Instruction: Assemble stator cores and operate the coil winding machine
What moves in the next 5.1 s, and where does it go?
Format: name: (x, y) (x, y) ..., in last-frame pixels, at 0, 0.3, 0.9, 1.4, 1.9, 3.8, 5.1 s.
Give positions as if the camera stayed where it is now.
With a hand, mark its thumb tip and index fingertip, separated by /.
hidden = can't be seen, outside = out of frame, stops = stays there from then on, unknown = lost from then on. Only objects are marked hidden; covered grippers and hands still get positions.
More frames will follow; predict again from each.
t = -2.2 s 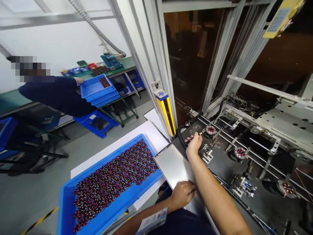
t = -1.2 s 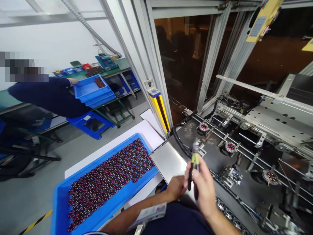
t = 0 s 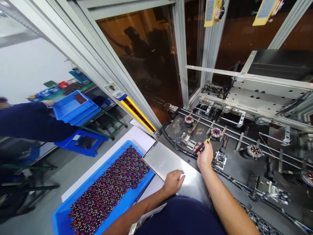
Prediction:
green and black wire cutters: (203, 144) (198, 148) (245, 171) (247, 169) (308, 217) (188, 177) (188, 177)
left hand: (185, 177)/(184, 174) (185, 177)/(183, 174) (185, 177)/(184, 175) (185, 177)/(183, 175) (184, 177)/(183, 175) (179, 173)/(177, 171) unknown
right hand: (207, 139)/(203, 139) (197, 144)/(193, 143) (249, 169)/(245, 166) (250, 166)/(246, 164) outside/(300, 204) (202, 189)/(200, 180) (215, 136)/(216, 133)

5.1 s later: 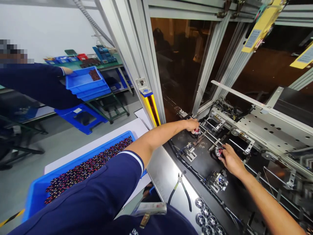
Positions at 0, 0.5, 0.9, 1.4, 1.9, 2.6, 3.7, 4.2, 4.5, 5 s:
red-wound stator: (221, 153) (229, 166) (197, 172) (168, 177) (166, 170) stops
copper-wound stator: (255, 185) (255, 185) (255, 185) (255, 185) (255, 185) (252, 184) outside outside (195, 183) (157, 171)
copper-wound stator: outside outside outside outside outside (301, 229) (300, 225) (303, 228) (242, 208) (160, 182)
right hand: (219, 156)/(220, 153) (229, 173)/(227, 170) unknown

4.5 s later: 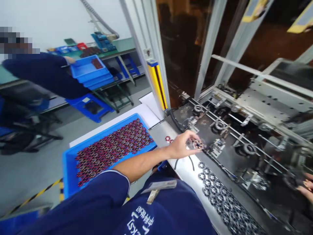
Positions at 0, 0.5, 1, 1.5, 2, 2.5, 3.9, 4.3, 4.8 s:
copper-wound stator: (197, 144) (164, 144) stops
copper-wound stator: (236, 168) (168, 150) stops
bare stator core: hidden hidden (199, 167) (188, 154) (187, 153) (179, 166) (198, 109) stops
left hand: (199, 153)/(196, 140) (165, 145)/(164, 142) (161, 153)/(160, 146) (181, 151)/(187, 153) (182, 153)/(188, 147) (173, 171)/(185, 164) (163, 143)/(165, 141) (164, 145)/(166, 142) unknown

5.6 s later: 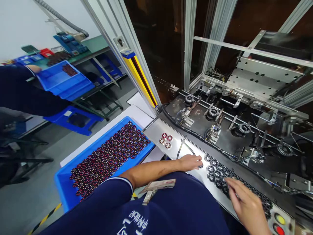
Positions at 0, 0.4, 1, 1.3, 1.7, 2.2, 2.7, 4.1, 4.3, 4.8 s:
bare stator core: (200, 164) (210, 173) (206, 172) (218, 121) (213, 111) stops
bare stator core: hidden hidden hidden hidden hidden (204, 173) (200, 160) (247, 128) (244, 127) (243, 128)
left hand: (201, 170)/(202, 167) (210, 183)/(209, 169) (207, 182)/(213, 169) (204, 169)/(206, 160) (203, 177)/(208, 176) (205, 180)/(201, 173) (203, 165)/(203, 159) (208, 179)/(212, 172) (206, 181)/(212, 172) (209, 178)/(207, 173)
right hand: (230, 188)/(225, 180) (213, 177)/(208, 169) (212, 177)/(207, 185) (221, 125)/(216, 129) (213, 111)/(214, 113) (211, 113)/(212, 113) (217, 106)/(219, 105) (249, 128)/(247, 131) (243, 128)/(244, 129) (240, 127)/(241, 129)

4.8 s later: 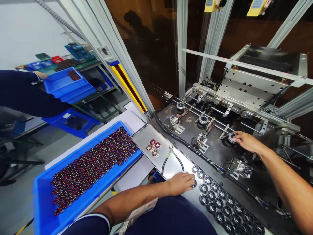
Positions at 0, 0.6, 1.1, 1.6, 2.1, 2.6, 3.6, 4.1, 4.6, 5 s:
bare stator core: (194, 183) (179, 177) (182, 177) (179, 168) (207, 158) (281, 160) (275, 164) (275, 164) (275, 164) hidden
left hand: (194, 193)/(193, 186) (181, 195)/(185, 169) (186, 193)/(193, 174) (184, 184)/(190, 157) (183, 177)/(184, 143) (162, 153)/(163, 142) (159, 158)/(160, 149) (160, 159)/(162, 150) (162, 159)/(165, 152) (162, 162)/(165, 155)
right hand: (230, 137)/(231, 139) (188, 187)/(180, 175) (195, 180)/(185, 180) (189, 168)/(177, 168) (215, 159)/(202, 156) (278, 160)/(278, 160) (273, 165)/(272, 161) (285, 180)/(274, 164) (289, 180)/(273, 165) (262, 154)/(241, 141)

